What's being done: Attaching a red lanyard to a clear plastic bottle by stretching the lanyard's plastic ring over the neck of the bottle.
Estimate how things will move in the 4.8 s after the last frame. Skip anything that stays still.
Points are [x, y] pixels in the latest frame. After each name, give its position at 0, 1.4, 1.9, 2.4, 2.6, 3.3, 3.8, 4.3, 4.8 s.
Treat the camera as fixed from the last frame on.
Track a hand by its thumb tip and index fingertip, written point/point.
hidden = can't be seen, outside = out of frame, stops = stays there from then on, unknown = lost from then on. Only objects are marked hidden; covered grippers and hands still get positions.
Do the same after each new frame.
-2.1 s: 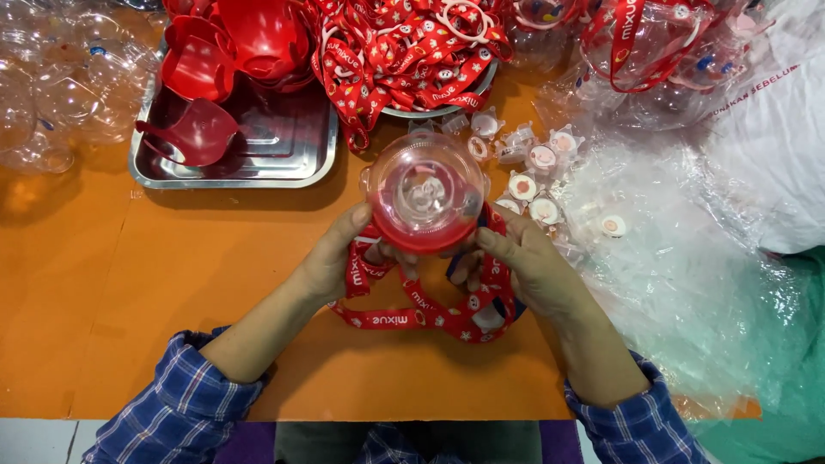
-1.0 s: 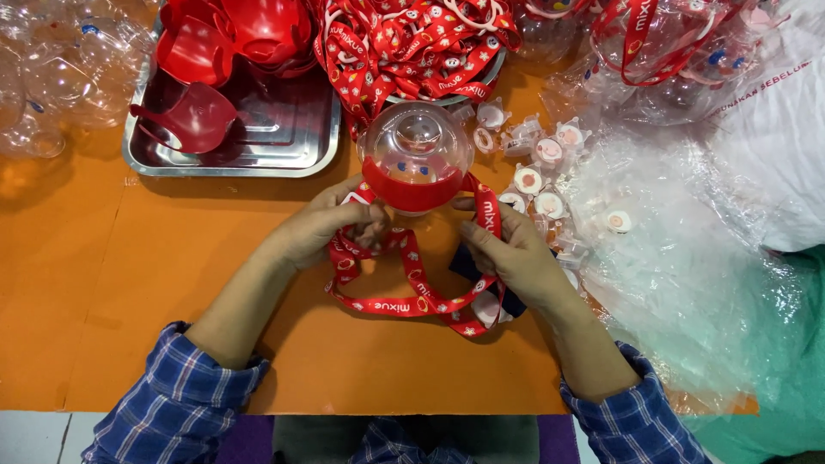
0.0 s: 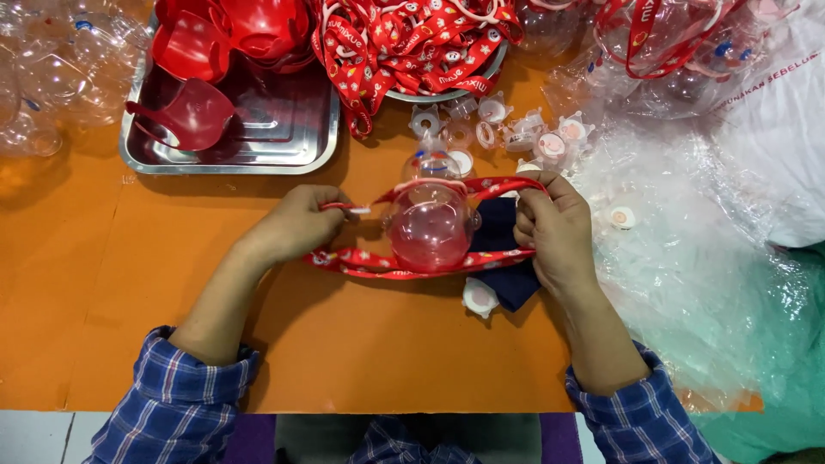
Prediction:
clear plastic bottle with red base: [429, 217] [418, 195] [418, 204] [419, 209] [414, 211] [418, 206] [421, 203] [423, 201] [425, 195]
red printed lanyard: [415, 267] [412, 279] [413, 290] [423, 297] [421, 300] [423, 291] [446, 281] stops
white bottle cap: [621, 218] [621, 218] [621, 218] [621, 218] [621, 218] [621, 218] [621, 218] [611, 222] [602, 205]
left hand: [340, 219]/[355, 219] [406, 256]/[390, 185] [430, 268]/[410, 190] [434, 259]/[421, 207] [434, 260]/[422, 211] [437, 260]/[422, 211] [429, 268]/[409, 174] [407, 267]/[395, 171] [409, 267]/[397, 184]
right hand: [520, 189]/[517, 177] [461, 219]/[459, 206] [456, 226]/[467, 199] [473, 222]/[465, 216] [474, 223]/[462, 227] [463, 223]/[462, 221] [558, 189]/[572, 174] [589, 230]/[629, 220] [586, 216]/[612, 197]

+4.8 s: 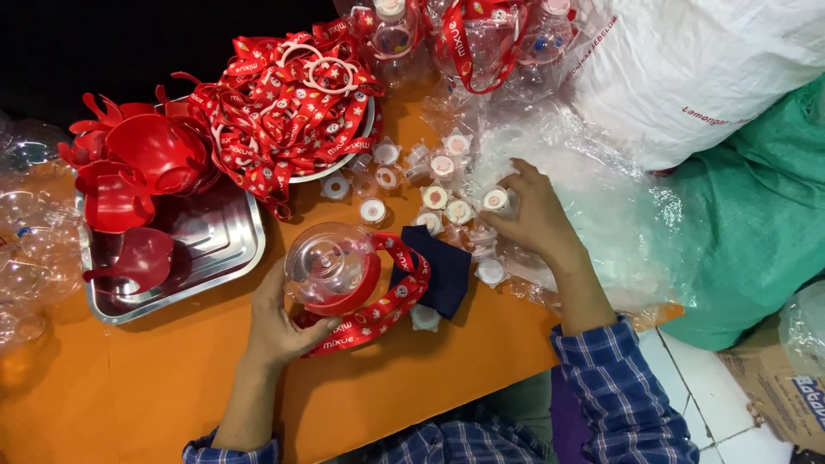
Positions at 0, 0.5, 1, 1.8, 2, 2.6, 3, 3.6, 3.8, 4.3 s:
red printed lanyard: [383, 313] [377, 315] [373, 321] [367, 329] stops
clear plastic bag: hidden hidden [551, 244] [554, 259] [548, 265] [459, 348] [433, 419] [437, 414] [439, 365] [465, 334]
white bottle cap: [495, 200] [426, 224] stops
left hand: [345, 321]/[316, 258] [334, 326]/[318, 266] [293, 326]/[304, 258] [266, 401]/[251, 341] [298, 423]/[283, 367] [434, 445]/[383, 345] [365, 431]/[356, 382] [303, 436]/[303, 366] [367, 436]/[370, 393] [323, 348]/[335, 339]
right hand: [483, 216]/[500, 190] [453, 208]/[460, 170] [531, 278]/[535, 252] [560, 289]/[546, 268] [569, 293]/[558, 278] [469, 399]/[464, 370] [482, 413]/[511, 350] [514, 290]/[494, 297] [572, 255]/[542, 256] [630, 242]/[601, 249]

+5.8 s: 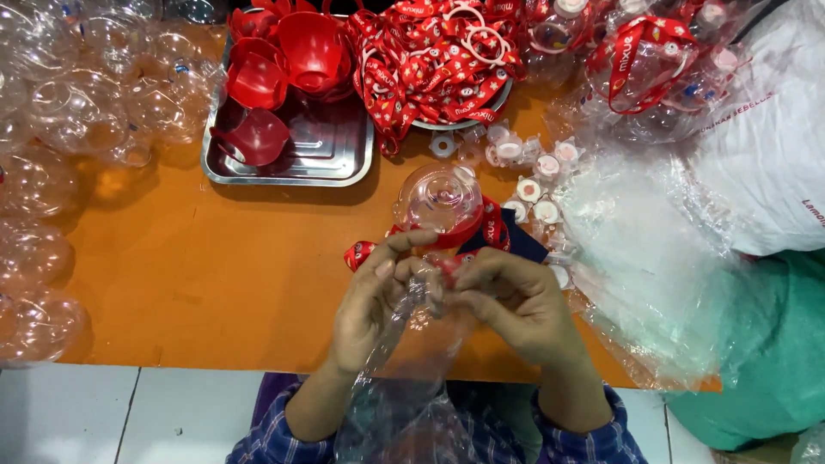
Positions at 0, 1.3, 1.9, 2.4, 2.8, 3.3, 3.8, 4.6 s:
red printed lanyard: [451, 263] [451, 263] [451, 263] [451, 263] [451, 263] [451, 263] [438, 265] [426, 267]
clear plastic bag: [410, 367] [503, 351] [488, 354] [438, 304] [423, 236] [437, 189] [445, 178] [416, 205]
left hand: [396, 267]/[427, 233] [467, 263]/[473, 271] [455, 232]/[464, 244] [426, 185]/[421, 191] [413, 168]/[414, 180] [400, 204]/[397, 167] [464, 263]/[447, 214] [401, 190]/[449, 231]
right hand: [457, 299]/[455, 280] [568, 249]/[553, 225] [501, 231]/[494, 247] [468, 182]/[475, 189] [464, 169]/[469, 183] [498, 169]/[491, 157] [450, 251]/[463, 183] [441, 252]/[452, 179]

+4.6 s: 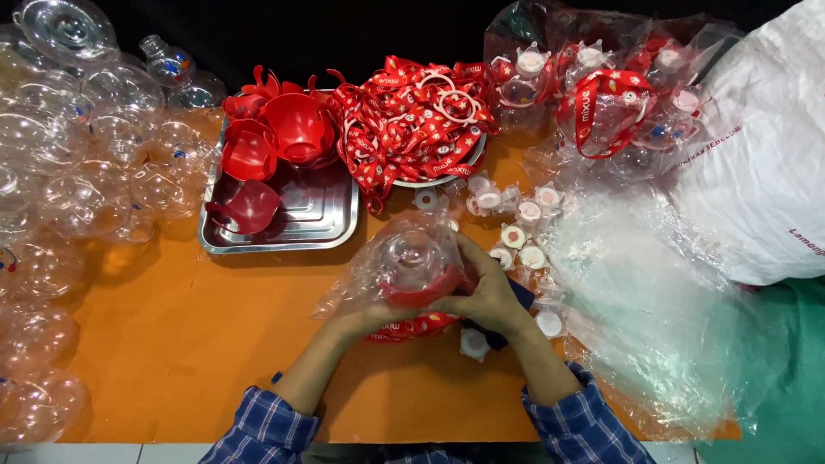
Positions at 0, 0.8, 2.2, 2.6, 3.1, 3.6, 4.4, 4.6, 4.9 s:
clear plastic bottle with red base: [416, 264] [400, 264] [420, 288] [432, 311] [424, 298] [415, 303] [404, 321] [394, 330] [396, 323]
red printed lanyard: [412, 326] [400, 329] [444, 359] [441, 364] [445, 352] [442, 347] [452, 370] [478, 356] [471, 334]
clear plastic bag: [400, 264] [397, 255] [425, 285] [435, 310] [427, 297] [422, 297] [408, 306] [401, 319] [392, 307]
left hand: [387, 248]/[438, 285] [424, 312]/[414, 265] [393, 288]/[390, 257] [409, 301]/[397, 293] [373, 284]/[380, 265] [371, 308]/[359, 284] [355, 325]/[350, 288] [371, 351]/[354, 312] [466, 382]/[437, 326]
right hand: [422, 314]/[428, 240] [416, 294]/[406, 276] [508, 250]/[453, 253] [465, 280]/[456, 272] [471, 236]/[454, 237] [456, 261]/[463, 247] [501, 318]/[466, 247] [529, 309]/[484, 236] [571, 305]/[501, 230]

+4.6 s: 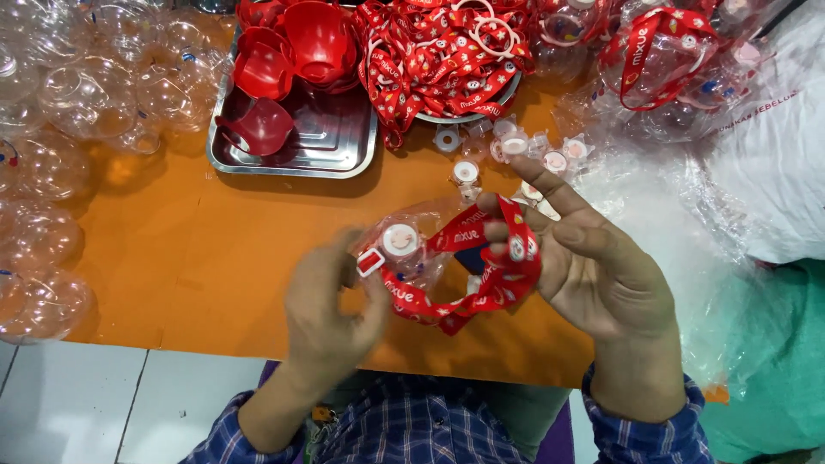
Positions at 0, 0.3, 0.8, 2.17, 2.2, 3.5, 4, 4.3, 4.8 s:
clear plastic bottle with red base: [405, 255] [406, 251] [417, 251] [404, 295] stops
red printed lanyard: [496, 277] [494, 244] [519, 232] [411, 211] [413, 210] [458, 215] [484, 226] [490, 210] [522, 170]
clear plastic bag: [412, 245] [403, 235] [429, 229] [394, 305] stops
left hand: [379, 275]/[366, 233] [470, 316]/[449, 256] [437, 302]/[447, 261] [372, 182]/[454, 96] [375, 179]/[456, 96] [434, 204]/[407, 171] [385, 188]/[413, 188] [424, 180]/[425, 183] [408, 191]/[445, 183]
right hand: [556, 234]/[512, 163] [607, 227]/[535, 152] [728, 212]/[626, 122] [417, 291]/[453, 120] [403, 292]/[430, 122] [459, 215]/[461, 179] [488, 226]/[488, 189] [489, 214]/[503, 174] [499, 174]/[522, 141]

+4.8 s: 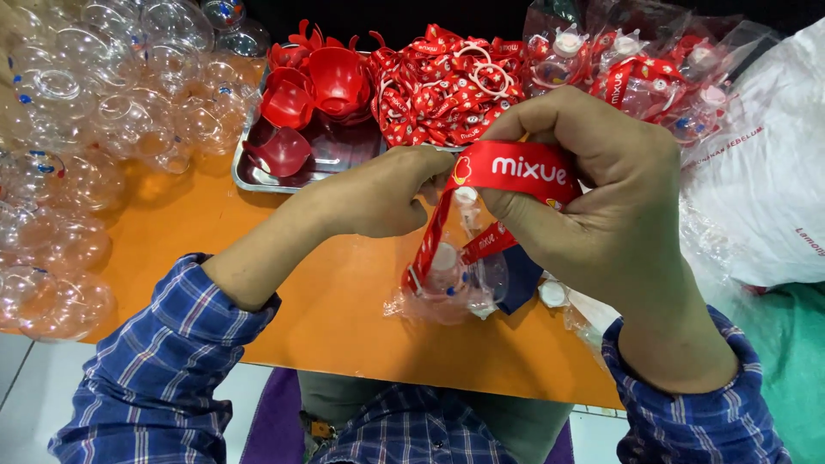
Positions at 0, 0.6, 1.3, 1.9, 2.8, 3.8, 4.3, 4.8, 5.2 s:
clear plastic bottle with red base: [442, 277] [442, 277] [442, 277] [430, 252] [408, 257] [410, 260] [410, 266] [415, 268] [420, 272]
red printed lanyard: [496, 170] [500, 158] [494, 138] [455, 129] [504, 188] [512, 189] [487, 216] [508, 202] [442, 231]
clear plastic bag: [436, 287] [436, 287] [436, 287] [439, 270] [409, 269] [419, 268] [415, 275] [417, 281] [417, 284]
left hand: [409, 204]/[442, 197] [408, 181]/[422, 196] [398, 205]/[419, 189] [477, 248]/[430, 210] [429, 231]/[431, 231] [451, 245]/[432, 243] [446, 249]/[432, 248] [457, 231]/[440, 249] [451, 237]/[442, 245]
right hand: [479, 173]/[496, 148] [488, 174]/[495, 136] [474, 143]/[493, 119] [459, 136]/[436, 89] [572, 171]/[569, 151] [567, 137]/[506, 136] [514, 178]/[502, 182] [546, 210]/[532, 135] [461, 212]/[442, 192]

